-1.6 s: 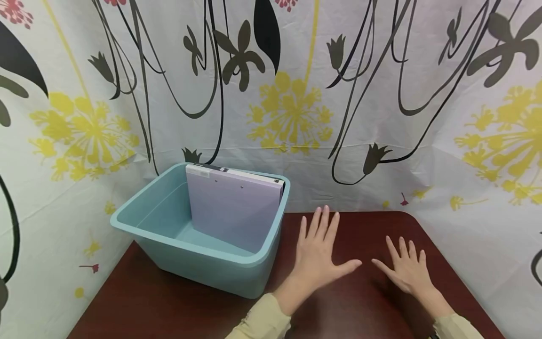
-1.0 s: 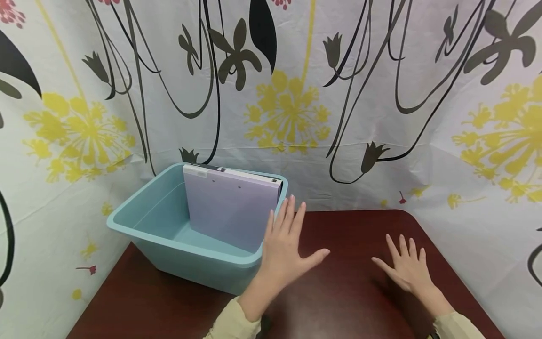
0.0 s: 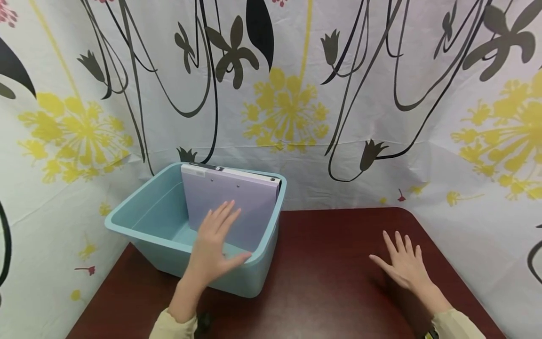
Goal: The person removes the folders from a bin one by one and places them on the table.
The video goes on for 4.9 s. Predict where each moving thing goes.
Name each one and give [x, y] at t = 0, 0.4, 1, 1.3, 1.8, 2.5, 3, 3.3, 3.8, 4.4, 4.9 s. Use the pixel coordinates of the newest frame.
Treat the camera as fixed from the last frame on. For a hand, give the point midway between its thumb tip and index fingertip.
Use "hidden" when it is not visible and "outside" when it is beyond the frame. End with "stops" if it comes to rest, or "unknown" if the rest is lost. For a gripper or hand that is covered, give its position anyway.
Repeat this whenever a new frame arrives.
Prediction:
left hand: [250, 230] [216, 236] [179, 240] [169, 240] stops

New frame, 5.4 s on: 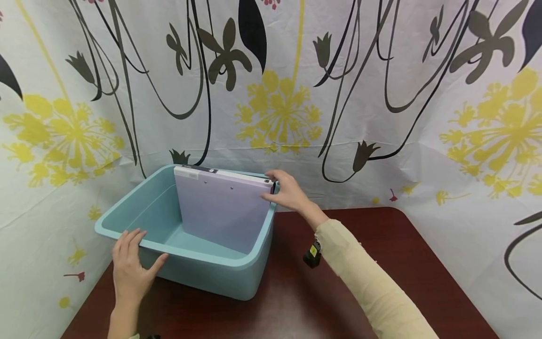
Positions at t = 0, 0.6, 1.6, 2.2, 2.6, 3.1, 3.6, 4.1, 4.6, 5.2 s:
lavender folder: [222, 207] [221, 207] [220, 208] [221, 209] [217, 205] [216, 196] [217, 186] [219, 171] [221, 154] [227, 136]
right hand: [268, 185] [264, 187] [251, 191] [250, 189] [250, 185] [255, 179] [262, 174] [269, 167] [276, 160] [290, 154]

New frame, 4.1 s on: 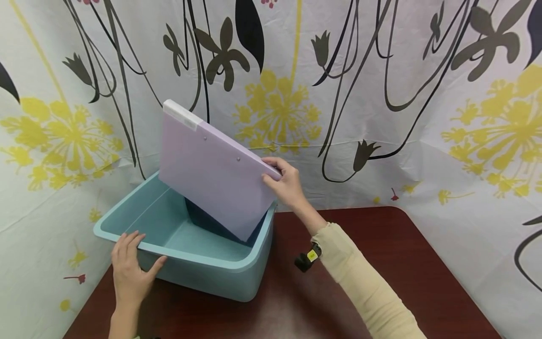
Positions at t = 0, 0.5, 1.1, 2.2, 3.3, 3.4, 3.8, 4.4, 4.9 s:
lavender folder: [217, 172] [218, 155] [224, 137] [254, 115] [310, 112] [314, 114] [326, 118] [336, 136] [345, 152]
right hand: [267, 167] [275, 160] [288, 155] [328, 157] [384, 165] [386, 167] [397, 172] [405, 184] [410, 197]

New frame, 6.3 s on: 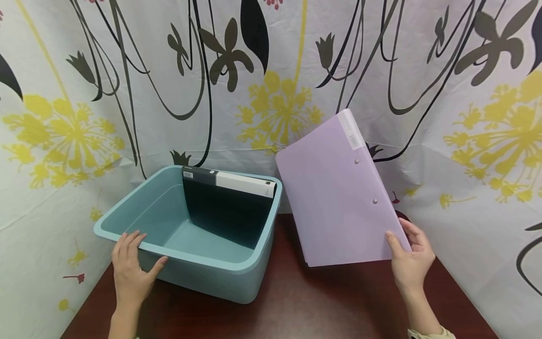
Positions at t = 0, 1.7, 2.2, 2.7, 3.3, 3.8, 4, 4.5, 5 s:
lavender folder: [339, 195] [328, 232] [324, 240] [320, 246] [317, 252] [316, 256] stops
right hand: [399, 226] [382, 249] [376, 255] [371, 261] [367, 267] [365, 273] stops

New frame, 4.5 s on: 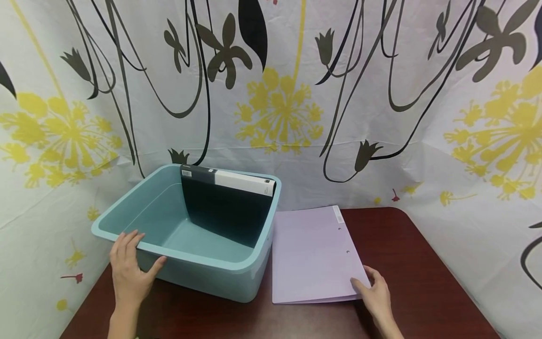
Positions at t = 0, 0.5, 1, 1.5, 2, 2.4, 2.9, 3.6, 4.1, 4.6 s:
right hand: [363, 273] [363, 274] [364, 276] [364, 277] [368, 271] [369, 265] [370, 243] [349, 201] [329, 182] [307, 169]

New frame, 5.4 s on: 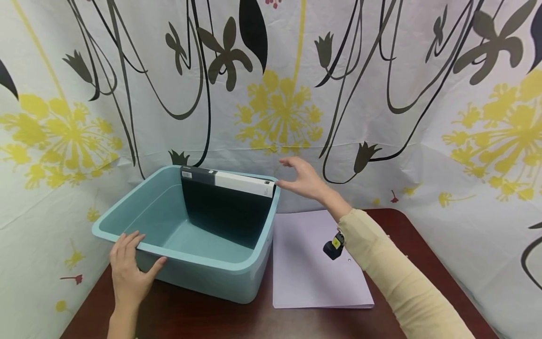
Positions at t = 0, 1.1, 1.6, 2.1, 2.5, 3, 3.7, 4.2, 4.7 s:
black folder with white spine label: [226, 207] [226, 207] [226, 207] [226, 208] [227, 208] [226, 208] [226, 197] [226, 172] [236, 149]
right hand: [283, 171] [266, 181] [262, 183] [261, 185] [260, 189] [258, 188] [263, 178] [275, 165] [294, 157]

